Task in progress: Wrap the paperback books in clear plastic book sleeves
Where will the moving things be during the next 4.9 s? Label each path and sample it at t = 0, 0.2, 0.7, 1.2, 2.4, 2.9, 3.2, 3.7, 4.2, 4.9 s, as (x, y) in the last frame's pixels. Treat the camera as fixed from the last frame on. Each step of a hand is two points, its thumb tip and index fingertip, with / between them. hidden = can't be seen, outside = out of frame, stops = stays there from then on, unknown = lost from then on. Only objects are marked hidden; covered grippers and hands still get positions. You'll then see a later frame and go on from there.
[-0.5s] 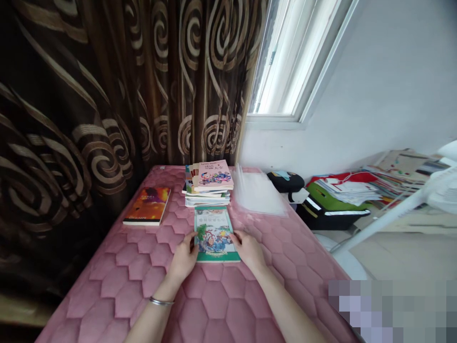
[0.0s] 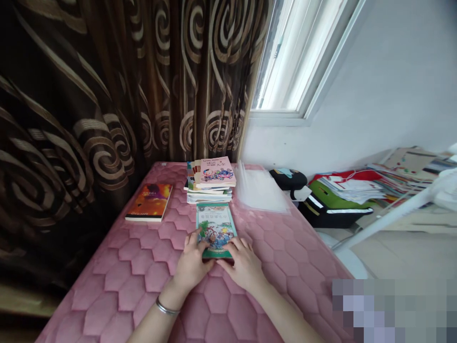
left hand: (211, 259)/(212, 246) (209, 258)/(210, 246) (200, 259)/(203, 247) (211, 263)/(215, 252) (202, 260)/(206, 245) (194, 254)/(203, 241) (190, 238)/(191, 226) (191, 235)/(193, 222) (210, 244)/(208, 237) (196, 242)/(200, 240)
right hand: (221, 260)/(223, 251) (223, 257)/(223, 249) (242, 257)/(235, 251) (223, 260)/(223, 252) (225, 228)/(222, 222) (224, 211)/(228, 209) (244, 223)/(251, 230) (242, 225)/(248, 235) (247, 227)/(250, 229) (239, 243)/(237, 244)

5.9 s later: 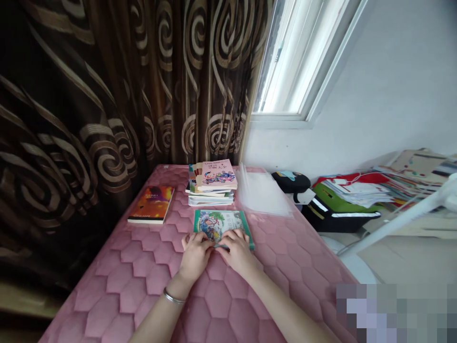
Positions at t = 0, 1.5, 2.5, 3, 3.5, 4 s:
green paperback book in clear sleeve: (222, 226) (222, 239) (219, 234) (219, 220) (226, 230) (227, 237)
left hand: (209, 246)/(216, 246) (187, 239)/(188, 230) (202, 235)/(202, 233) (204, 235)/(202, 227) (200, 238)/(201, 231) (200, 241)/(201, 233)
right hand: (217, 247)/(218, 247) (232, 224)/(238, 222) (236, 232)/(232, 234) (238, 230)/(236, 227) (238, 237)/(234, 232) (239, 239)/(235, 237)

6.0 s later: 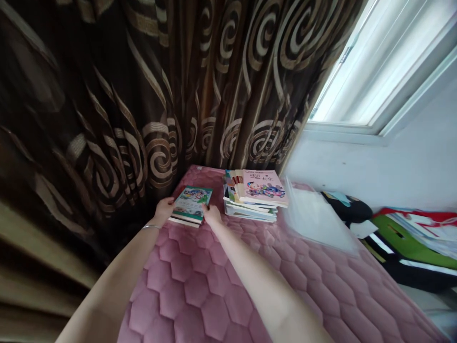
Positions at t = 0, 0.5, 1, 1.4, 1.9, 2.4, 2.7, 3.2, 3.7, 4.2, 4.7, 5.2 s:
clear plastic book sleeve: hidden hidden hidden hidden hidden hidden hidden (336, 213) (346, 216) (314, 294) (299, 287) (290, 283)
left hand: (177, 203)/(176, 199) (166, 215)/(170, 207) (168, 217)/(172, 208) (169, 217)/(171, 209) (167, 218)/(171, 209) (181, 233)/(180, 225) (241, 262)/(237, 248) (243, 262)/(239, 246) (242, 260)/(238, 245) (239, 250)/(236, 246) (239, 252)/(234, 243) (245, 251)/(245, 257)
right hand: (203, 204)/(202, 210) (201, 205)/(203, 207) (200, 207)/(201, 209) (200, 208)/(201, 209) (200, 208)/(200, 209) (264, 265)/(252, 257) (284, 260)/(273, 258) (308, 225)/(310, 222) (365, 226)/(356, 229) (295, 326)/(287, 314) (289, 266)/(288, 273) (269, 270)/(260, 267)

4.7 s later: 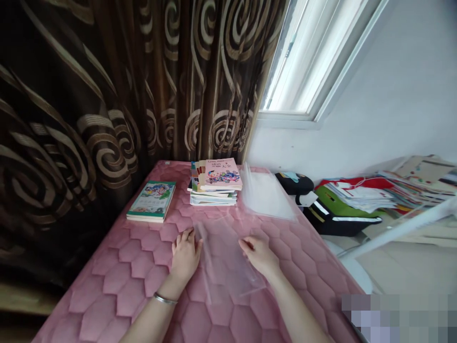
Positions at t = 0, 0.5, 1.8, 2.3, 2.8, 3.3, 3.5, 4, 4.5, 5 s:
clear plastic book sleeve: (228, 259) (217, 257) (226, 252) (229, 252) (217, 254) stops
pink paperback book with cartoon cover: (222, 172) (222, 172) (222, 172) (222, 172) (222, 173) (223, 181) (225, 187) (252, 250) (246, 251) (244, 251)
left hand: (199, 240)/(196, 232) (202, 238)/(205, 243) (179, 241)/(175, 247) (178, 242)/(180, 231) (187, 243)/(180, 230) (188, 243)/(181, 231) (188, 243)/(180, 231) (188, 242)/(180, 230) (184, 238)/(178, 226) (219, 262)/(224, 244)
right hand: (241, 243)/(240, 249) (222, 250)/(216, 249) (261, 244)/(268, 255) (263, 245)/(257, 235) (242, 186)/(243, 186) (230, 192)/(231, 193) (234, 193)/(234, 194) (266, 256)/(259, 250) (255, 236)/(261, 250) (257, 235)/(260, 240)

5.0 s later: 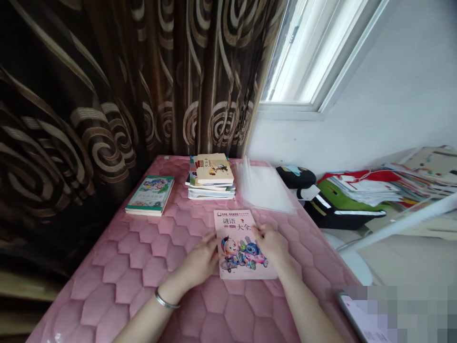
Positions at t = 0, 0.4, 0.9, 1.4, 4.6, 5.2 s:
clear plastic book sleeve: (203, 238) (203, 238) (203, 238) (203, 238) (210, 229) (216, 227)
pink paperback book with cartoon cover: (241, 243) (240, 239) (240, 239) (241, 240) (232, 288) (223, 278)
left hand: (215, 253)/(220, 236) (222, 276)/(225, 242) (221, 274)/(226, 244) (223, 276)/(226, 243) (205, 263)/(223, 253) (207, 250)/(219, 245)
right hand: (254, 227)/(257, 232) (255, 225)/(255, 230) (254, 227)/(257, 236) (254, 227)/(257, 237) (227, 316)/(215, 301) (214, 313)/(212, 284)

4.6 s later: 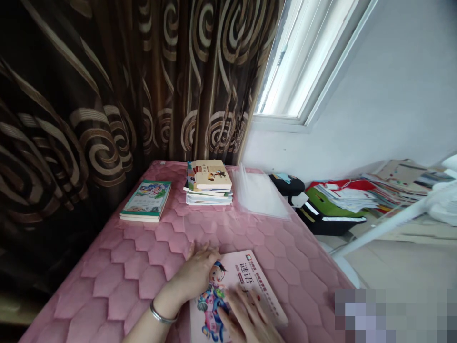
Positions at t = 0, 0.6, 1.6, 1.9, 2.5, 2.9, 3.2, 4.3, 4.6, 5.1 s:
clear plastic book sleeve: (213, 233) (217, 233) (214, 233) (214, 233) (214, 233) (214, 233) (221, 213) (219, 220) (219, 218) (216, 213)
pink paperback book with cartoon cover: (234, 297) (224, 287) (224, 285) (223, 284) (225, 275) (223, 270) (226, 271) (228, 275) (227, 275) (225, 271)
left hand: (206, 271)/(224, 260) (207, 257)/(220, 251) (205, 257)/(220, 251) (206, 256)/(219, 253) (198, 230)/(194, 241) (189, 227)/(186, 227) (189, 225)/(183, 222) (198, 231)/(199, 221) (202, 231)/(199, 218) (197, 227)/(193, 219)
right hand: (231, 328)/(217, 312) (216, 326)/(214, 293) (221, 319)/(217, 304) (230, 305)/(225, 309) (224, 228)/(221, 222) (208, 248)/(208, 229) (208, 248)/(209, 229) (205, 258)/(202, 241) (205, 253)/(203, 235) (224, 235)/(219, 229)

